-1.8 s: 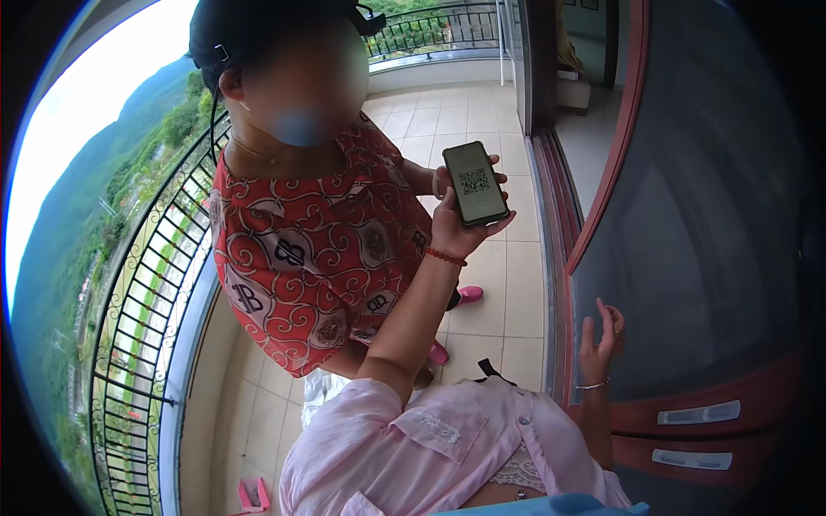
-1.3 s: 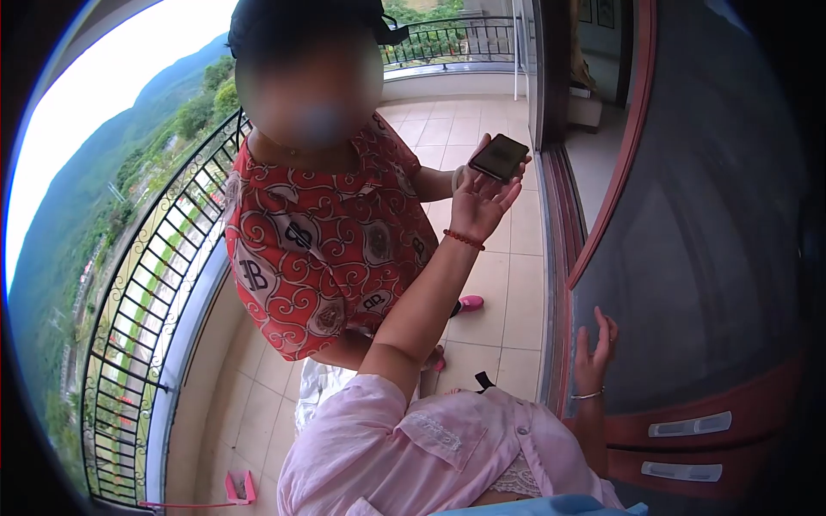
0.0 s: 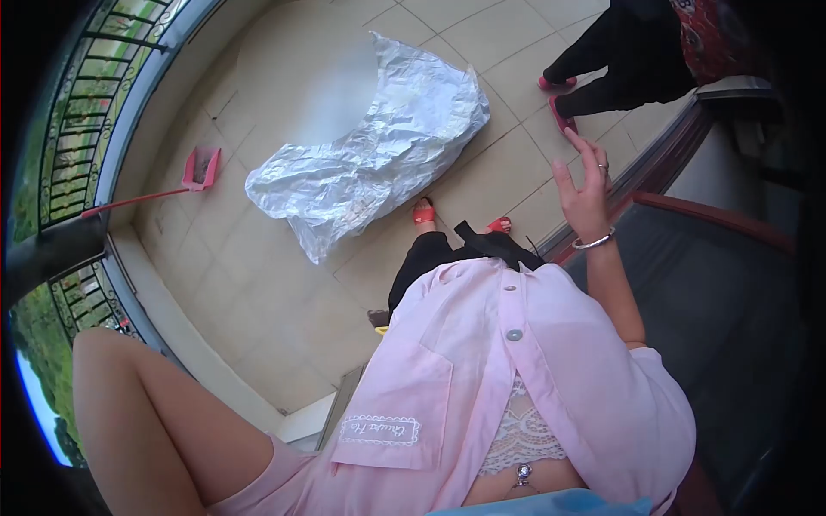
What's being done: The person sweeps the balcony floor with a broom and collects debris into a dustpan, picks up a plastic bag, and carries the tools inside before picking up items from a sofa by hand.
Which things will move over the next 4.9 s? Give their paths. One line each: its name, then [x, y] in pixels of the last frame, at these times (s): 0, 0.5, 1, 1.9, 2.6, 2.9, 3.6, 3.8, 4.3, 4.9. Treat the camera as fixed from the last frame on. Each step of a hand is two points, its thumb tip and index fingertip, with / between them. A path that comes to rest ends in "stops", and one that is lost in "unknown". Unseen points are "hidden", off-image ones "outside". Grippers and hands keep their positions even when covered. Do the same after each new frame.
broom with orange handle: [381, 325] [381, 325] [381, 325] [331, 426] [173, 308] [246, 265] [296, 275] [265, 270] [247, 288] [240, 327]

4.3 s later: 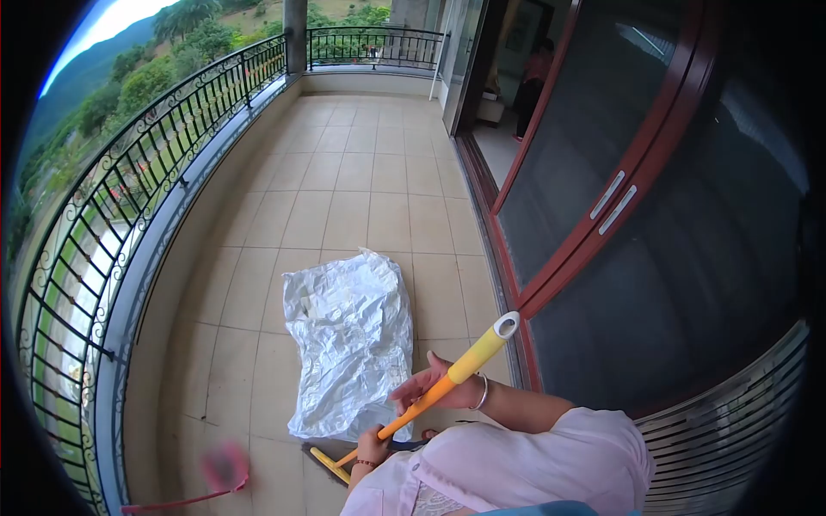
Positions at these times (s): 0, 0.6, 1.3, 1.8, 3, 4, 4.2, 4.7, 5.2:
broom with orange handle: [400, 422] [425, 474] outside [248, 463] [197, 412] [240, 316] [273, 304] [261, 308] [248, 311]
large white plastic bag: [351, 342] [351, 342] [351, 342] [351, 342] [351, 342] [254, 288] [274, 283] [261, 282] [245, 281]
left hand: [391, 435]/[386, 434] [418, 493]/[398, 478] outside outside [179, 447]/[181, 446] [48, 267]/[53, 272] [51, 260]/[57, 265] unknown
right hand: [433, 351]/[390, 397] [500, 468]/[500, 506] outside [194, 498]/[197, 492] [214, 441]/[224, 431] [259, 333]/[263, 332] [290, 315]/[292, 315] unknown

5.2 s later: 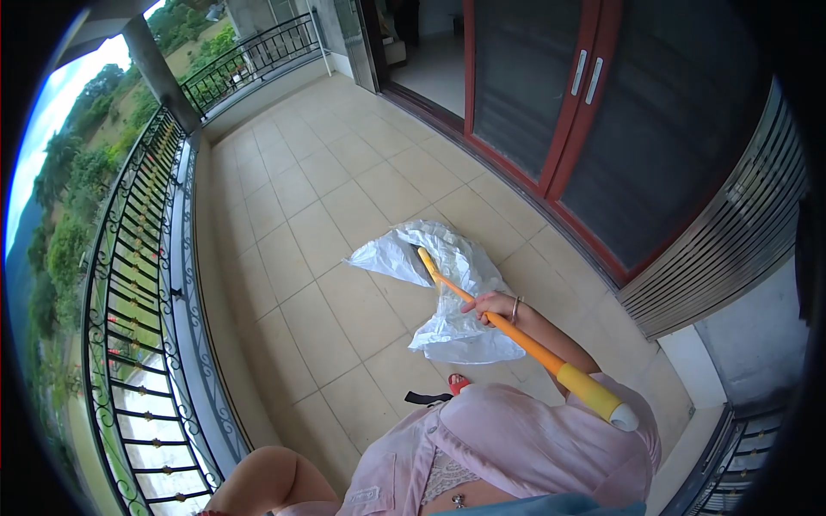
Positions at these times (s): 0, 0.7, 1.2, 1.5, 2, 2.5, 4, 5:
broom with orange handle: [483, 311] [466, 335] [459, 350] [470, 352] [498, 365] [583, 335] [690, 255] [631, 362]
left hand: outside [333, 410]/[345, 405] [413, 388]/[418, 381] [427, 395]/[431, 388] [478, 399]/[476, 359] [566, 342]/[563, 337] [662, 283]/[658, 285] [619, 361]/[613, 352]
right hand: [479, 317]/[466, 315] [468, 345]/[454, 343] [457, 356]/[444, 351] [467, 357]/[454, 353] [497, 346]/[485, 358] [624, 320]/[605, 328] [738, 211]/[733, 214] [725, 262]/[725, 264]

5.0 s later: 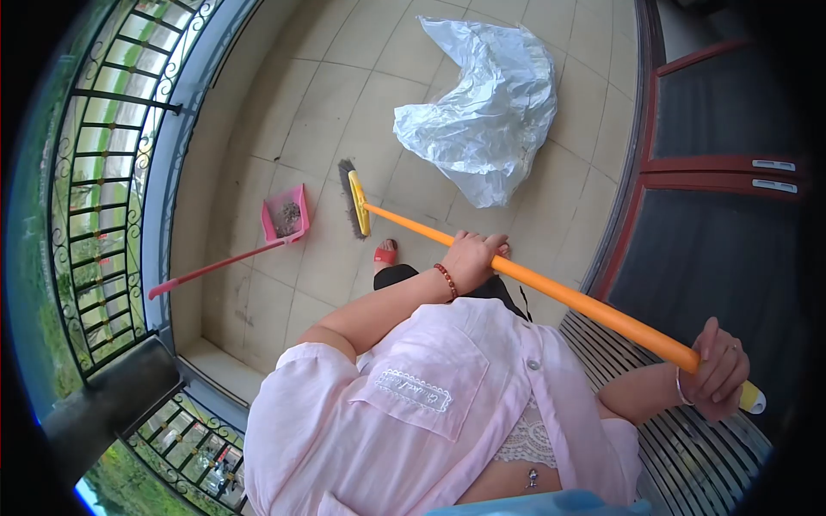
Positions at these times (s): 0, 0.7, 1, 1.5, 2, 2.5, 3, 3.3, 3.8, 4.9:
broom with orange handle: [490, 259] [299, 192] [389, 306] [360, 323] [226, 127] [225, 36] outside outside outside outside
left hand: [494, 264]/[503, 246] [343, 198]/[346, 190] [438, 347]/[442, 336] [397, 310]/[405, 304] [300, 121]/[299, 110] [268, 26]/[267, 25] outside outside outside outside
right hand: [734, 397]/[721, 401] [342, 278]/[344, 320] outside [460, 468]/[453, 471] [49, 127]/[53, 161] unknown

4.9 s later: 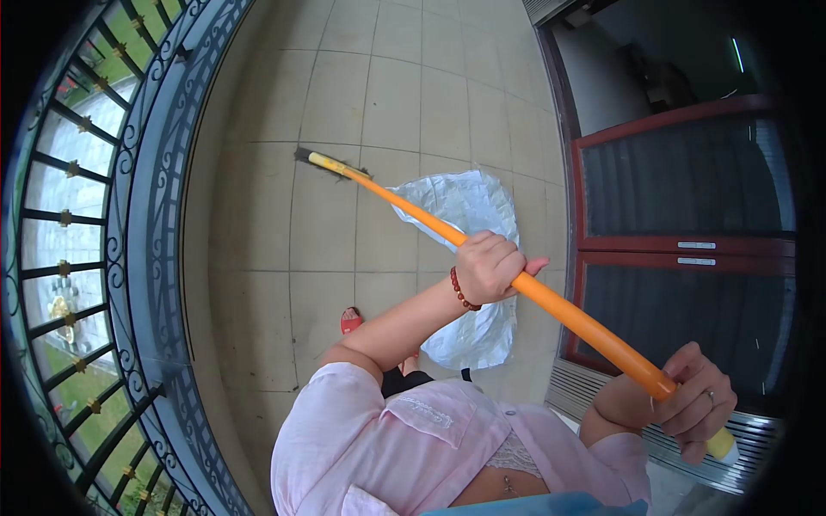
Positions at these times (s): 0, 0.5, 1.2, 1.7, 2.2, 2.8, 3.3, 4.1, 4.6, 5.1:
broom with orange handle: [484, 255] [438, 168] [555, 209] [425, 318] [197, 400] [320, 472] [330, 474] outside outside [399, 499]
left hand: [538, 257]/[506, 265] [451, 161]/[437, 171] [553, 210]/[538, 212] [439, 272]/[426, 293] [214, 319]/[222, 330] [370, 392]/[363, 398] [334, 410]/[337, 415] [308, 513]/[313, 514] outside outside/[413, 515]
right hand: [682, 447]/[685, 421] [529, 241]/[544, 247] [611, 267]/[616, 274] [634, 388]/[633, 373] outside/[246, 511] outside outside outside outside [414, 503]/[412, 493]

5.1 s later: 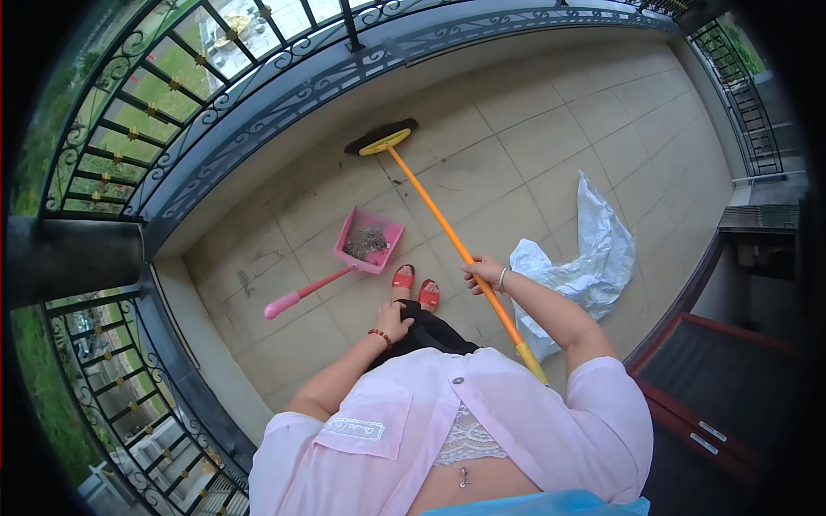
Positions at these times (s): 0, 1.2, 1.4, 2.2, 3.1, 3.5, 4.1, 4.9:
broom with orange handle: [458, 245] [410, 228] [385, 245] [373, 234] [305, 269] [304, 232] [285, 235] [280, 263]
pink long-handled dustpan: [368, 241] [290, 210] [273, 215] [278, 199] [232, 212] [206, 214] [176, 232] [179, 241]
left hand: [410, 320]/[402, 306] [233, 236]/[239, 233] [225, 228]/[232, 228] [220, 204]/[226, 204] [196, 202]/[201, 202] [175, 211]/[180, 211] [148, 234]/[153, 233] [150, 235]/[154, 235]
right hand: [465, 265]/[469, 261] [424, 285]/[429, 271] [387, 312]/[396, 299] [384, 303]/[393, 288] [295, 323]/[308, 314] [296, 257]/[308, 248] [280, 266]/[290, 255] [271, 290]/[280, 287]

